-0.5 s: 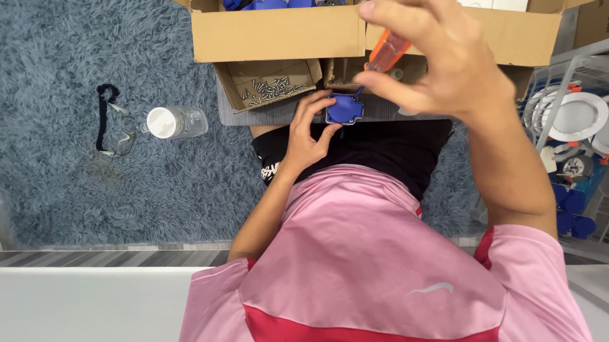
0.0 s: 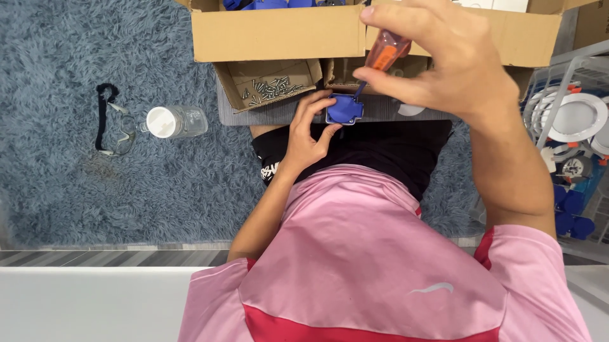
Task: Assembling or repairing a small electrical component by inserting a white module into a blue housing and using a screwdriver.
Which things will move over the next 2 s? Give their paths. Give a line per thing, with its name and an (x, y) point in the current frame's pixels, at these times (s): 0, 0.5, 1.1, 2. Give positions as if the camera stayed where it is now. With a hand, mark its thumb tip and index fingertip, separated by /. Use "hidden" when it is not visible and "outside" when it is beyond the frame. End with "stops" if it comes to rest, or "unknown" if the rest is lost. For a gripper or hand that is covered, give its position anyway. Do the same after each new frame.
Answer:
orange-handled screwdriver: (383, 57) (381, 64) (384, 62) (382, 72)
right hand: (361, 63)/(370, 14) (383, 79)/(368, 21) (394, 80)/(371, 13) (393, 88)/(368, 26)

